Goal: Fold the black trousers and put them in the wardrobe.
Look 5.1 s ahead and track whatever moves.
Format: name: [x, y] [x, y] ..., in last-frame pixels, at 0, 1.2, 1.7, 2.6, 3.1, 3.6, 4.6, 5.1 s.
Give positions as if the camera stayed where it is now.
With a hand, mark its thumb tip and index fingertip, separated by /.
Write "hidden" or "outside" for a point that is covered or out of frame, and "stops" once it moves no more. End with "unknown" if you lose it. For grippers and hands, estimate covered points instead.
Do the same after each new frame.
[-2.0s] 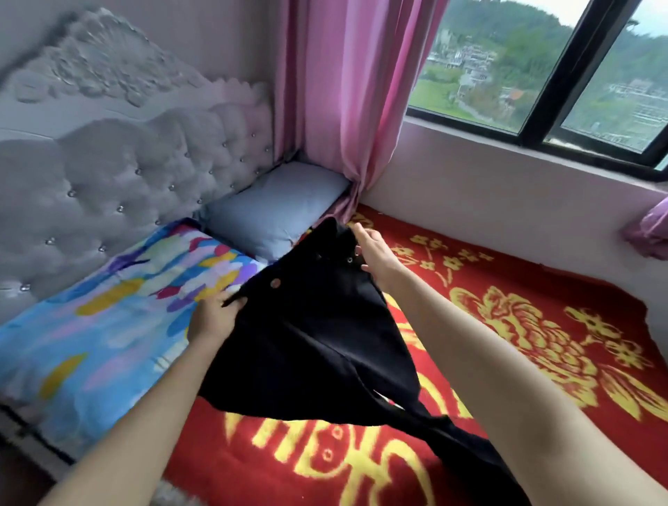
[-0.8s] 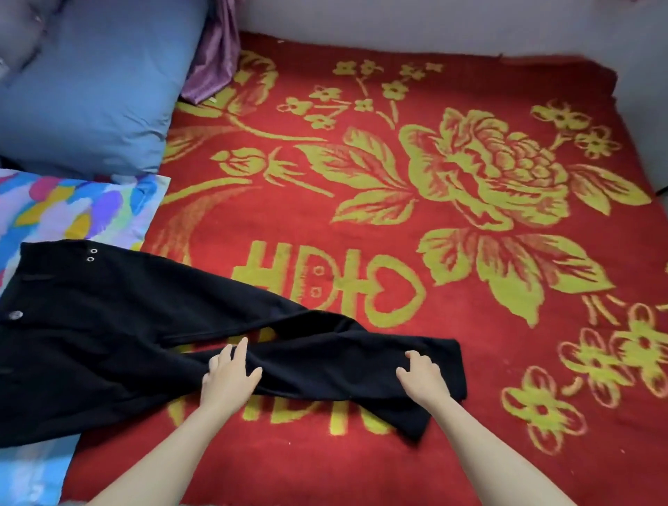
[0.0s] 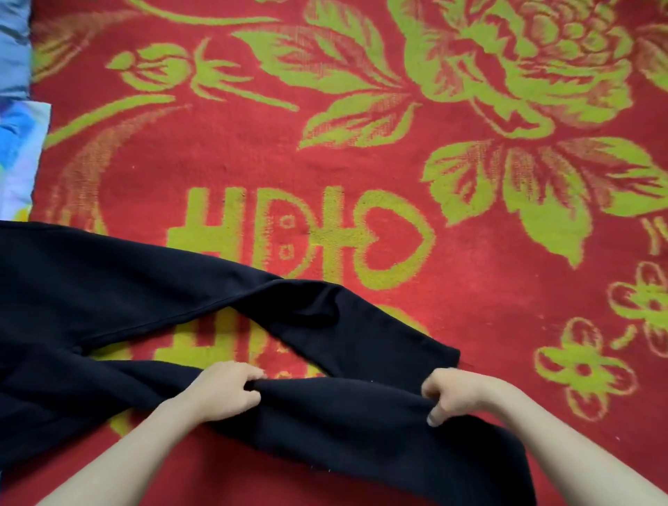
black trousers: [177, 344] [177, 331] [181, 330] [188, 316] [195, 320] [175, 367] [166, 320] [166, 320]
left hand: [256, 389]/[260, 395] [241, 382]/[226, 347] [213, 434]/[223, 400] [197, 391]/[165, 345] [181, 415]/[169, 347] [160, 454]/[170, 429] [203, 386]/[203, 349] [229, 268]/[230, 226]
right hand: [430, 418]/[431, 413] [440, 370]/[450, 341] outside/[435, 466] [452, 351]/[486, 339] [534, 335]/[532, 335] [561, 382]/[562, 381] [419, 316]/[420, 284] [466, 276]/[451, 235]

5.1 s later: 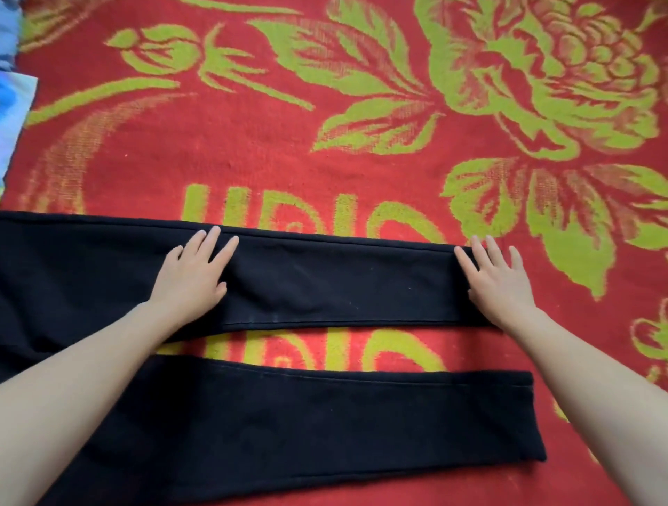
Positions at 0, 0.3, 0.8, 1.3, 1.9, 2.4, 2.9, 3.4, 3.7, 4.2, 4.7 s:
black trousers: [219, 334] [216, 320] [225, 362] [235, 409] [204, 406] [169, 398] [169, 398] [82, 421] [155, 422] [110, 442] [126, 432]
left hand: [226, 276]/[231, 229] [233, 262]/[235, 211] [240, 279]/[243, 255] [237, 467]/[258, 426] outside/[288, 449] [169, 463]/[148, 413] outside outside outside outside outside
right hand: [484, 302]/[470, 255] [468, 284]/[461, 225] [514, 334]/[510, 344] [539, 452]/[524, 442] [551, 484]/[546, 451] [326, 482]/[312, 428] [80, 351]/[130, 310] outside outside outside [60, 396]/[98, 356]

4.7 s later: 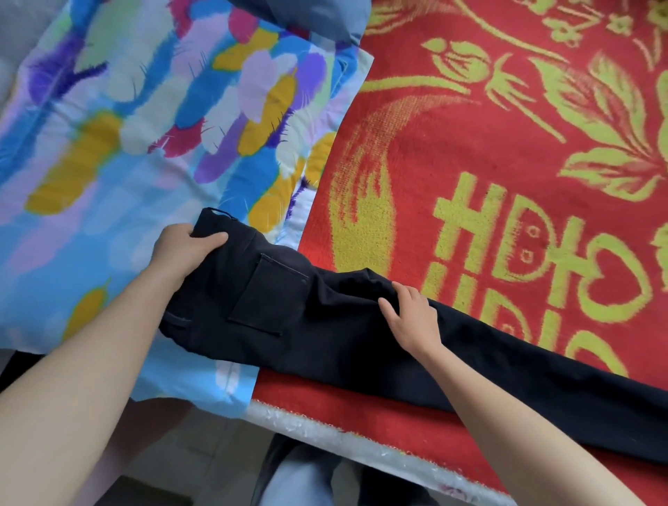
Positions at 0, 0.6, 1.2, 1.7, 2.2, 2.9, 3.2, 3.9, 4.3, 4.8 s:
black trousers: [381, 339] [375, 322] [380, 320] [380, 320] [419, 338] [351, 310] [351, 310] [354, 310] [325, 301] [288, 288]
left hand: [226, 229]/[214, 243] [169, 223]/[125, 193] [262, 285]/[246, 245] [412, 386]/[417, 341] [514, 398]/[520, 361] [511, 348]/[514, 356] [507, 370]/[495, 351] [445, 439]/[448, 386] [466, 409]/[458, 371] [366, 407]/[354, 375]
right hand: [382, 296]/[394, 277] [367, 257]/[380, 228] [471, 360]/[475, 333] [587, 430]/[592, 405] [660, 453]/outside [532, 397]/[521, 378] [537, 405]/[523, 379] [562, 422]/[555, 400] [583, 388]/[574, 380] [453, 360]/[456, 337]

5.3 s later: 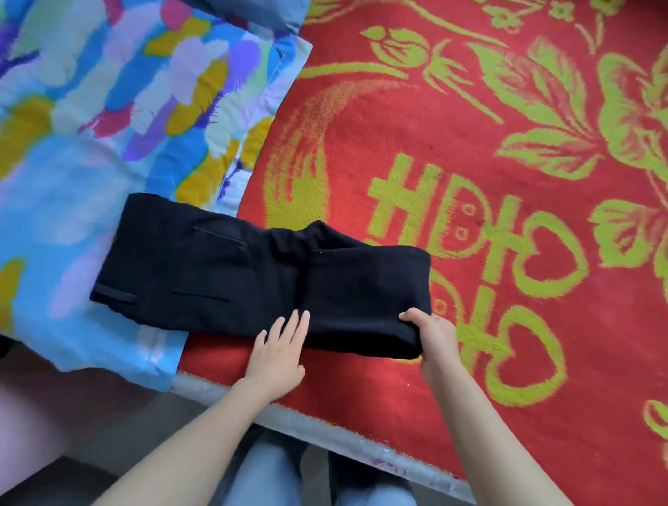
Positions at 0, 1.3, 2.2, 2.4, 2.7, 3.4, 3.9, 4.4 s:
black trousers: [266, 282] [259, 279] [255, 274] [256, 277] [242, 355] outside outside outside
left hand: [301, 356]/[304, 304] [193, 297]/[230, 297] [175, 303]/[211, 290] [169, 347]/[208, 304] [186, 477]/[201, 397] outside outside outside
right hand: [400, 316]/[412, 319] [302, 337]/[267, 307] [298, 342]/[268, 307] [304, 356]/[272, 312] [332, 418]/[276, 377] outside outside outside

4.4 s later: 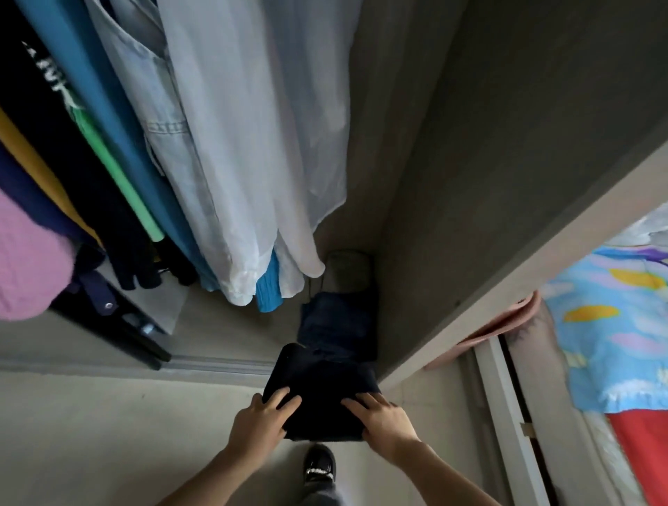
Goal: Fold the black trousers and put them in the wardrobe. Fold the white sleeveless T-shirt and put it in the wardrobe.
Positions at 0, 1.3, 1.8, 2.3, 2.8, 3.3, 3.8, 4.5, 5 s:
black trousers: [324, 394] [344, 312] [344, 312] hidden hidden hidden hidden hidden hidden
left hand: [267, 496]/[295, 418] [313, 361]/[323, 331] [345, 374]/[371, 345] outside unknown
right hand: [363, 430]/[342, 391] [367, 362]/[367, 342] [450, 505]/[465, 483] unknown

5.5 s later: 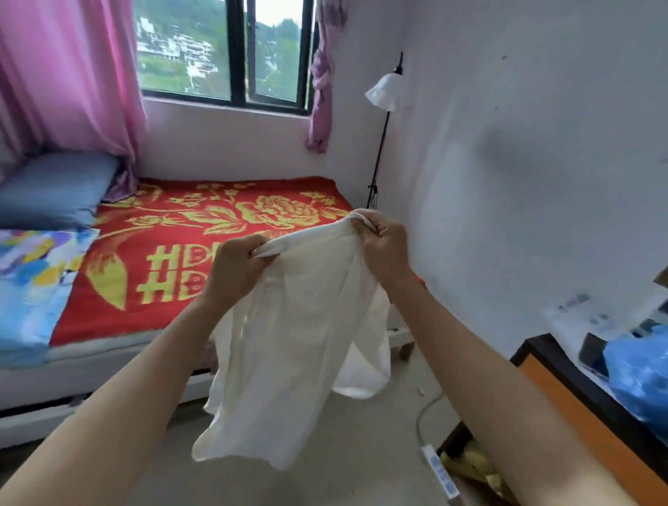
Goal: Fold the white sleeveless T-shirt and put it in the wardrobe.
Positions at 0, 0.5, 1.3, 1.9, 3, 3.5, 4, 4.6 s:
white sleeveless T-shirt: [292, 334] [177, 230] [216, 194] [197, 206] [175, 188] [158, 180] [151, 175] [173, 175]
left hand: [271, 251]/[274, 253] [161, 183]/[168, 191] [210, 154]/[201, 162] [195, 148]/[194, 155] [168, 148]/[175, 143] [127, 127]/[136, 118] [127, 114]/[134, 109] [138, 144]/[144, 148]
right hand: [354, 219]/[345, 216] [226, 171]/[220, 171] [235, 162]/[236, 164] [196, 179]/[199, 182] [195, 177]/[201, 182] [227, 184]/[227, 180] [176, 166]/[180, 179] [220, 147]/[215, 141]

